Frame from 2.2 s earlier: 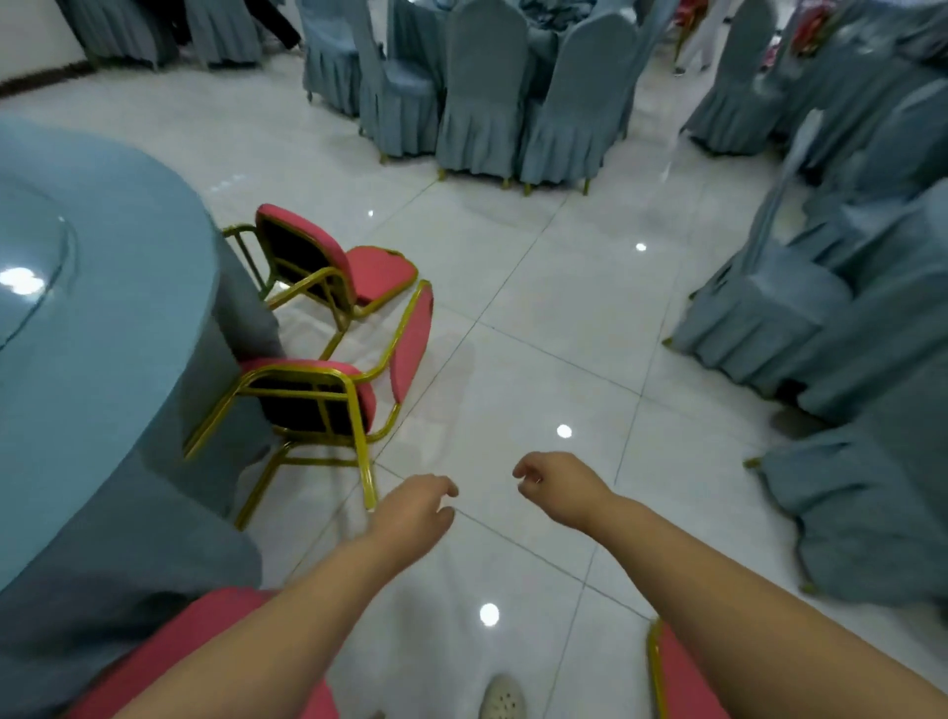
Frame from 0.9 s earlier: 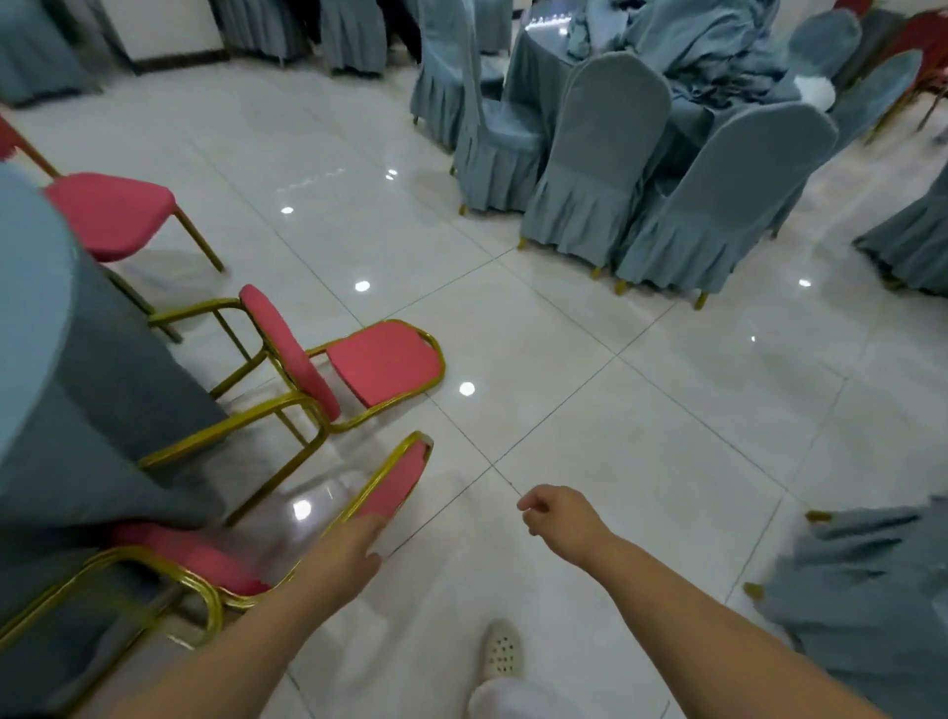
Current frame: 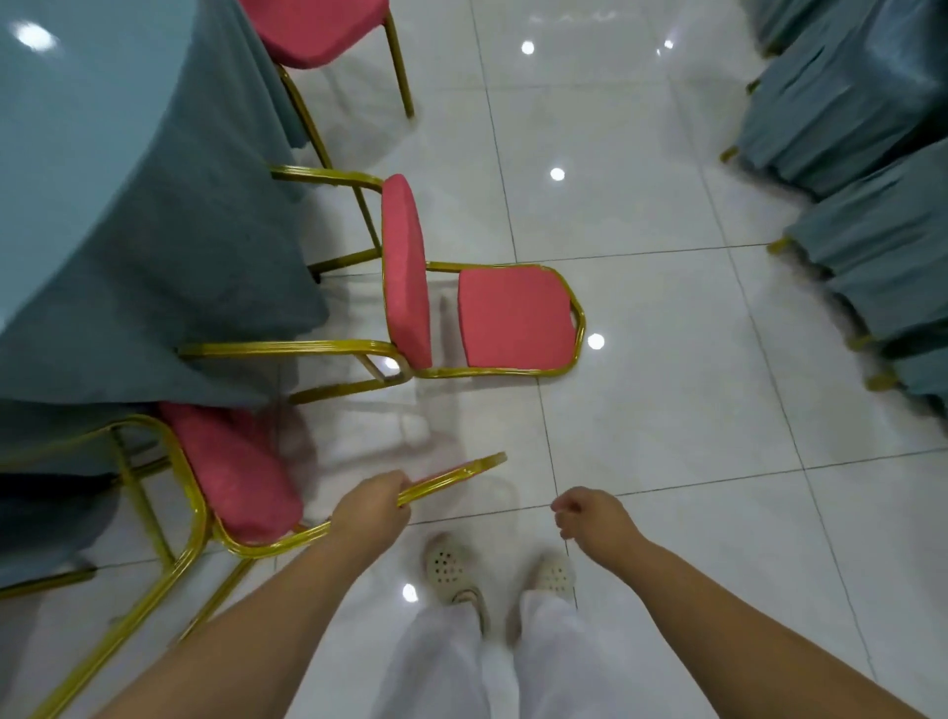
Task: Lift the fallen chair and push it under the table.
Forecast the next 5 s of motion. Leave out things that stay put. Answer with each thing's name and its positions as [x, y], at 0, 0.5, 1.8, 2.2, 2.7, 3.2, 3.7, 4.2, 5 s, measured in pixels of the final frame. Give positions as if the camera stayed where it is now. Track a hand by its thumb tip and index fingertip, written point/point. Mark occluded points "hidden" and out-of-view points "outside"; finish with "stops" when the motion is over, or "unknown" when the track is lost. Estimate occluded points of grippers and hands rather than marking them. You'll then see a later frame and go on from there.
red padded chair with gold frame: [237, 489] [237, 498] [206, 497] [182, 508] [165, 513] [158, 528] [98, 554] [77, 561] [124, 503]
left hand: [402, 502]/[411, 492] [470, 470]/[469, 448] [422, 486]/[409, 464] [261, 682]/[248, 657] outside outside outside outside [499, 505]/[474, 450]
right hand: [563, 516]/[553, 515] [546, 448]/[535, 449] [522, 418]/[503, 406] [428, 468]/[449, 453] outside outside outside outside [679, 427]/[648, 390]

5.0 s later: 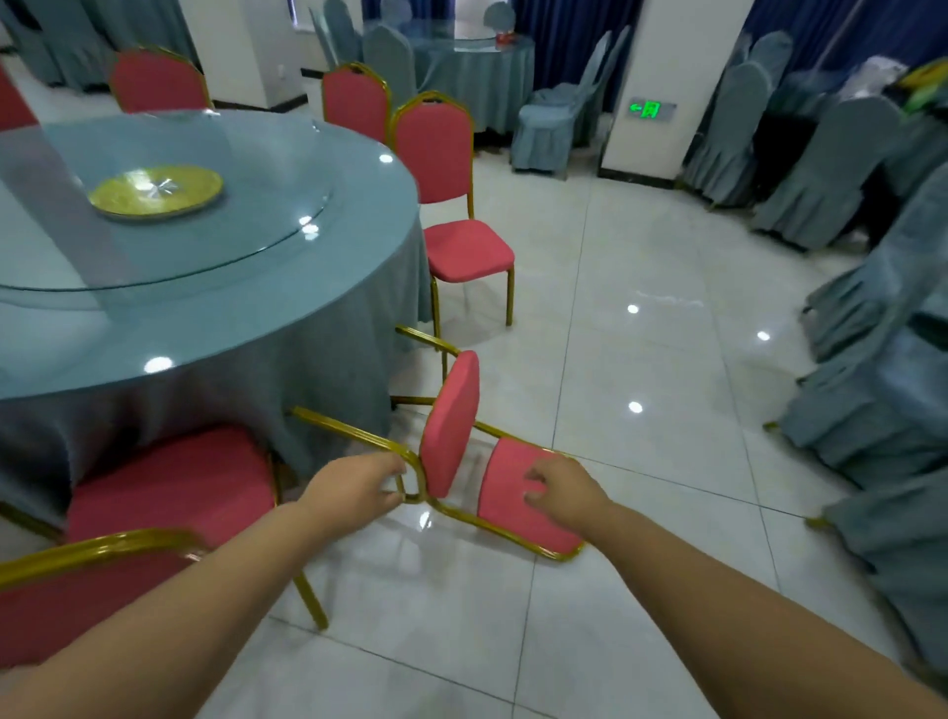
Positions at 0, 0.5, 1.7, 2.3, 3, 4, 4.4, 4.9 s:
red padded chair with gold frame: [462, 445] [462, 445] [462, 445] [462, 445] [474, 476] [481, 397] [495, 374] [508, 363]
left hand: [407, 484]/[410, 458] [543, 442]/[539, 432] [629, 377]/[618, 372] [604, 475]/[594, 471] [596, 538]/[591, 530] [651, 455]/[641, 452] [647, 425]/[618, 396] [622, 378]/[602, 364]
right hand: [525, 492]/[523, 474] [628, 451]/[620, 445] [676, 356]/[667, 360] [625, 458]/[618, 461] [594, 507]/[592, 507] [642, 428]/[614, 417] [643, 373]/[619, 370] [634, 335]/[626, 335]

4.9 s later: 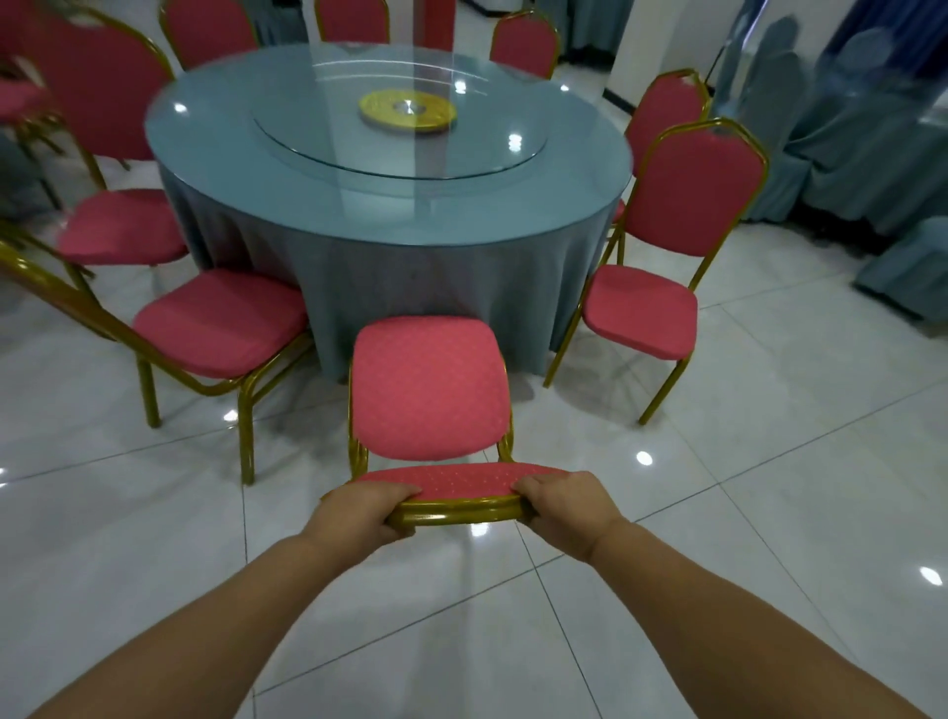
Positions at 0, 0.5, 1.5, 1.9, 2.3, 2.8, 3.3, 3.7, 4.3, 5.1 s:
red padded chair with gold frame: [430, 412] [428, 370] [430, 301] [383, 306] [383, 306] hidden hidden hidden hidden hidden
left hand: [416, 524]/[429, 488] [404, 406]/[399, 399] [414, 299]/[415, 291] [286, 290]/[284, 283] outside outside outside outside outside outside
right hand: [512, 502]/[513, 496] [506, 395]/[498, 394] [476, 308]/[483, 303] [301, 256]/[311, 259] outside outside outside outside outside outside

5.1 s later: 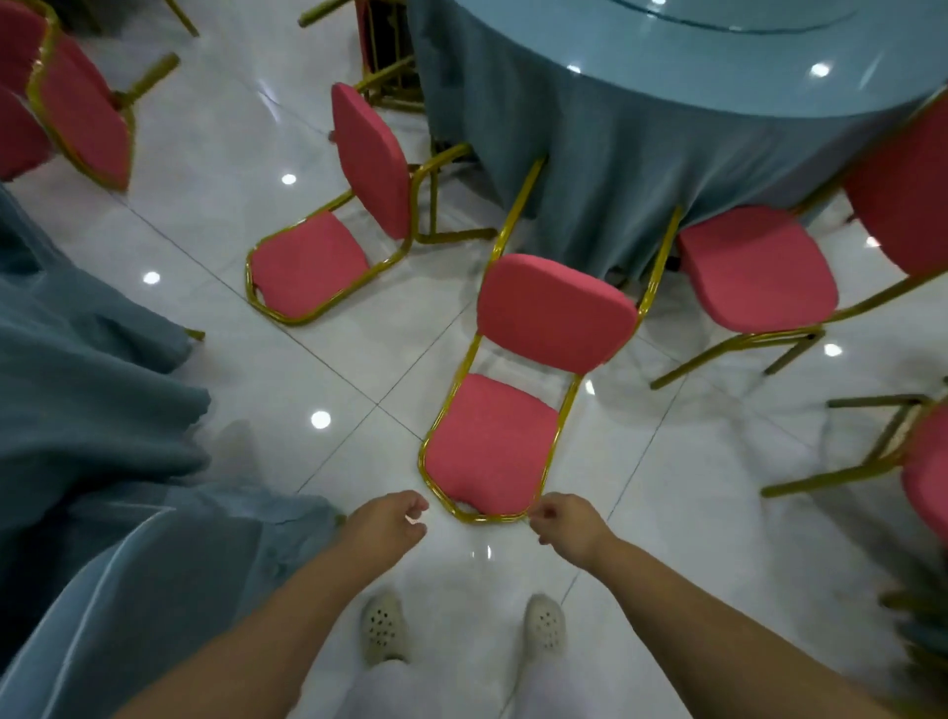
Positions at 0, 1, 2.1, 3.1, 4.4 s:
red padded chair with gold frame: [533, 356] [520, 378] [527, 351] [575, 277] [593, 212]
left hand: [421, 524]/[426, 509] [441, 540]/[449, 529] [420, 553]/[434, 543] [585, 320]/[590, 280] [623, 140]/[613, 128]
right hand: [532, 523]/[530, 530] [481, 523]/[478, 523] [495, 564]/[497, 515] [664, 333]/[641, 320] [715, 158]/[698, 156]

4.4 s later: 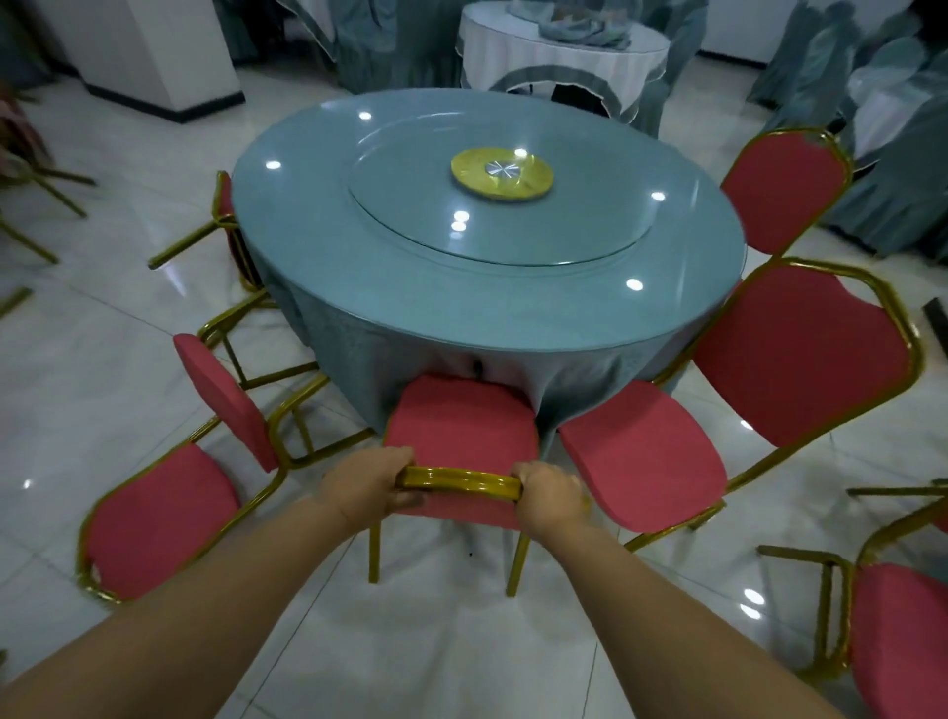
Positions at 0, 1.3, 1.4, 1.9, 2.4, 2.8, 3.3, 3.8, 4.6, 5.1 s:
red padded chair with gold frame: [462, 442] [404, 433] stops
left hand: [425, 493]/[411, 482] outside outside outside outside outside outside outside outside outside
right hand: [531, 494]/[513, 495] outside outside outside outside outside outside [1, 217]/[6, 220] outside outside

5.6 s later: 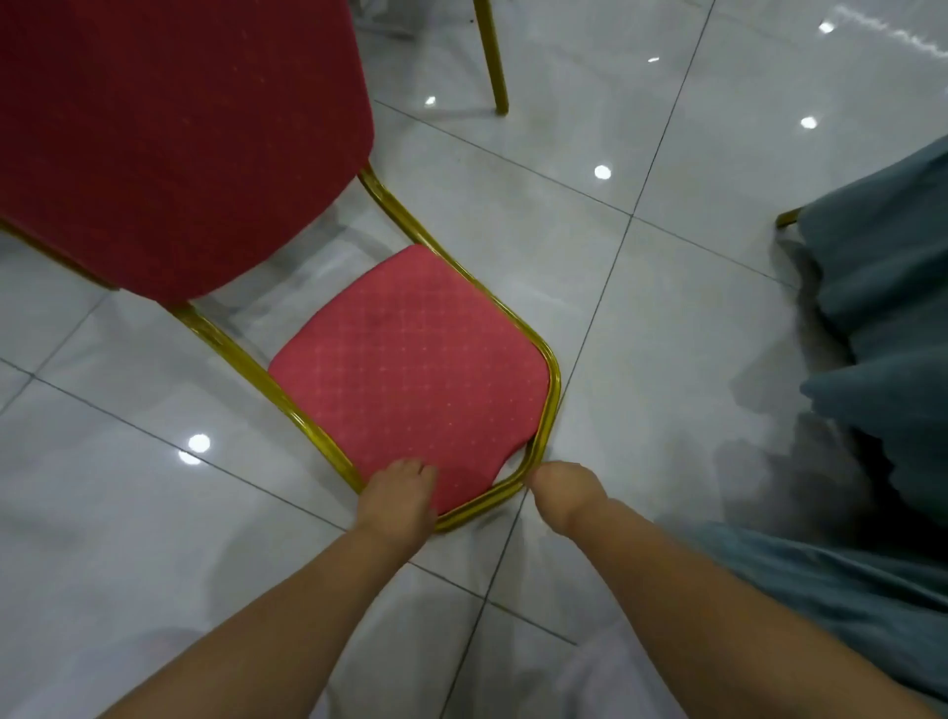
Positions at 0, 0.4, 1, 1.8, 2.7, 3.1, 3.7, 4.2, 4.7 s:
red padded chair with gold frame: [296, 252] [326, 274] [323, 267] outside outside outside outside outside outside
left hand: [429, 500]/[432, 471] [461, 513]/[453, 449] [479, 607]/[472, 498] unknown
right hand: [545, 490]/[533, 486] [523, 511]/[513, 500] [561, 583]/[552, 562] unknown

